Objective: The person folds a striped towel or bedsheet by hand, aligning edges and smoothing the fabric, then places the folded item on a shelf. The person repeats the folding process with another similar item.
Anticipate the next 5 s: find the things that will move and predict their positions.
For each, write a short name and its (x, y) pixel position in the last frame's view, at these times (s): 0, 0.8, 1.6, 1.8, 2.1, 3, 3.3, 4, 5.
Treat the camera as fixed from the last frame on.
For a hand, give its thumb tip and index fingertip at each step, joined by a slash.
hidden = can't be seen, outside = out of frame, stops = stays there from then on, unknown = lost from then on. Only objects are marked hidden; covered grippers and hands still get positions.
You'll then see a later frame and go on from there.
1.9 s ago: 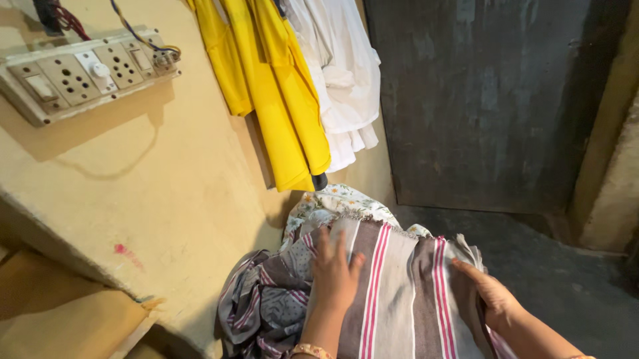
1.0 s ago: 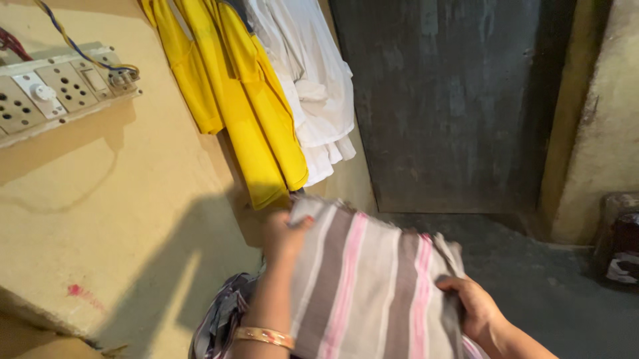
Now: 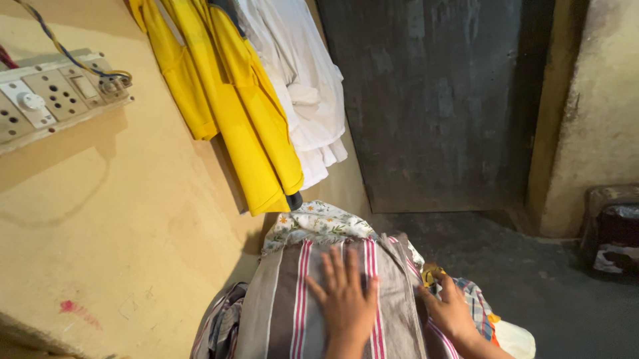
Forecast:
grey-brown cloth with pink stripes: (334, 299) (351, 312) (397, 309) (403, 314) (352, 316) (341, 304) (324, 296) (321, 303) (323, 305)
left hand: (376, 278)/(348, 250) (372, 285)/(353, 262) (409, 325)/(389, 291) (427, 313)/(404, 292) (447, 275)/(428, 237) (284, 280)/(257, 267) (245, 268)/(237, 259) (231, 311)/(227, 284) (265, 284)/(258, 277)
right hand: (421, 287)/(436, 275) (424, 297)/(427, 314) (579, 245)/(571, 206) (577, 222)/(561, 181) (440, 249)/(434, 203) (359, 313)/(351, 279) (344, 314)/(342, 275) (306, 316)/(308, 269) (306, 311)/(308, 266)

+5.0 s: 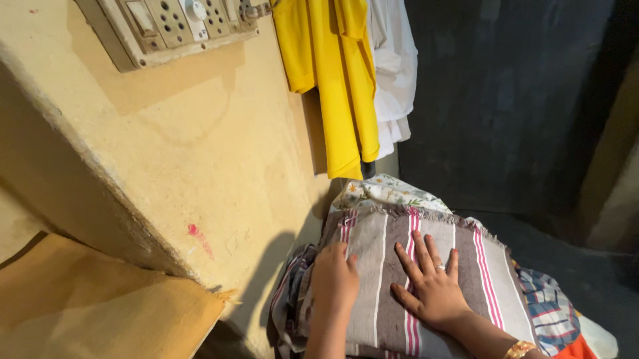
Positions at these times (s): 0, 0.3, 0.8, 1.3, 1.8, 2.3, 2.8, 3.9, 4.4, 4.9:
grey-brown cloth with pink stripes: (414, 284) (412, 272) (408, 263) (411, 281) (415, 291) (416, 295) (408, 294) (410, 294) (410, 300) (420, 299)
left hand: (350, 257)/(341, 250) (357, 228)/(340, 227) (393, 241)/(382, 227) (383, 255)/(366, 239) (383, 254)/(366, 238) (377, 256)/(361, 239) outside/(525, 323) (475, 270)/(455, 250) (360, 274)/(331, 260) (349, 265)/(329, 253)
right hand: (394, 289)/(398, 244) (395, 288)/(399, 244) (393, 266)/(390, 238) (393, 268)/(399, 235) (411, 268)/(417, 237) (496, 302)/(500, 281) (512, 303)/(516, 300) (512, 324)/(507, 316) (509, 332)/(514, 317) (502, 296)/(520, 305)

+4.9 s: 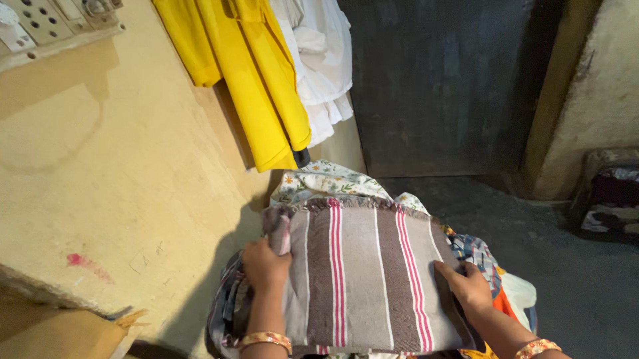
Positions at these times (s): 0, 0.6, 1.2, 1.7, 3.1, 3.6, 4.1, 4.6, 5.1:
grey-brown cloth with pink stripes: (361, 277) (361, 277) (348, 272) (345, 264) (269, 310) outside outside outside outside
left hand: (290, 253)/(270, 243) (293, 251)/(270, 251) (265, 258)/(244, 255) (252, 244)/(227, 240) outside outside unknown
right hand: (439, 265)/(459, 270) (429, 256)/(442, 262) (422, 250)/(433, 247) (432, 224)/(431, 227) (379, 217)/(376, 221) (223, 271)/(221, 265) (61, 298)/(61, 282) outside outside

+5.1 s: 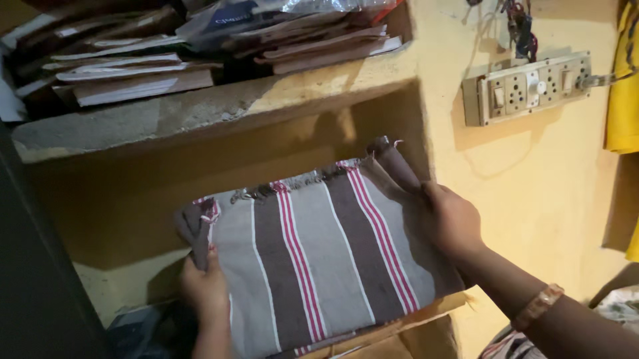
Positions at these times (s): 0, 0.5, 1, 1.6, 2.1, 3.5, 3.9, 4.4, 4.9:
grey-brown cloth with pink stripes: (321, 254) (299, 270) (304, 269) (310, 262) (310, 258) (320, 243) (306, 248) (309, 247) (313, 250)
left hand: (214, 249)/(209, 249) (199, 274)/(187, 281) (211, 266)/(198, 270) (212, 260)/(201, 265) (213, 263)/(199, 269) (298, 230)/(275, 228) (270, 236)/(255, 231) (253, 236)/(232, 234) (253, 241)/(235, 241)
right hand: (419, 206)/(423, 190) (386, 217)/(381, 202) (381, 233)/(374, 220) (382, 230)/(378, 212) (353, 227)/(349, 216) (357, 219)/(358, 210) (342, 218)/(353, 206) (344, 216)/(354, 205) (354, 240)/(354, 223)

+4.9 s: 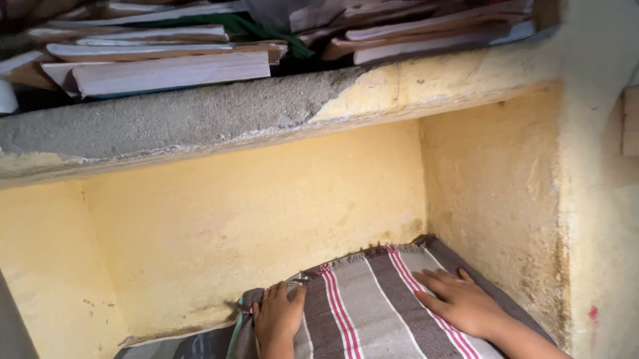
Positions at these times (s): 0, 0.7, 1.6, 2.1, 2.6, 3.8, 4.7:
grey-brown cloth with pink stripes: (371, 304) (385, 318) (377, 325) (391, 345) (395, 358) (494, 299) (494, 299)
left hand: (301, 288)/(280, 286) (391, 297)/(364, 293) (397, 315)/(387, 319) (447, 358)/(422, 323) outside/(425, 344) outside outside
right hand: (424, 296)/(420, 274) (446, 303)/(447, 282) (416, 328)/(430, 310) outside/(441, 345) outside/(443, 356) outside outside

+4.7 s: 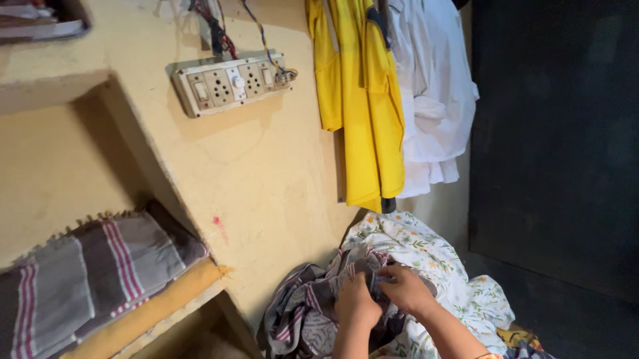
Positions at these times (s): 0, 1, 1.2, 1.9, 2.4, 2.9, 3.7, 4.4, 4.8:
grey-brown cloth with pink stripes: (334, 299) (374, 237) (380, 204) (398, 281) (404, 290) (397, 279) (392, 291) (399, 284) (373, 308)
left hand: (376, 302)/(362, 271) (328, 222)/(324, 209) (323, 204)/(326, 193) (346, 227)/(348, 232) (369, 261)/(365, 258) (330, 222)/(318, 211) (409, 246)/(401, 230) (362, 268)/(362, 266) (397, 287)/(404, 283)
right hand: (381, 284)/(380, 273) (389, 270)/(415, 256) (387, 250)/(388, 248) (453, 207)/(451, 204) (433, 263)/(441, 260) (452, 208)/(448, 214) (421, 237)/(418, 218) (503, 197)/(502, 207) (421, 289)/(446, 284)

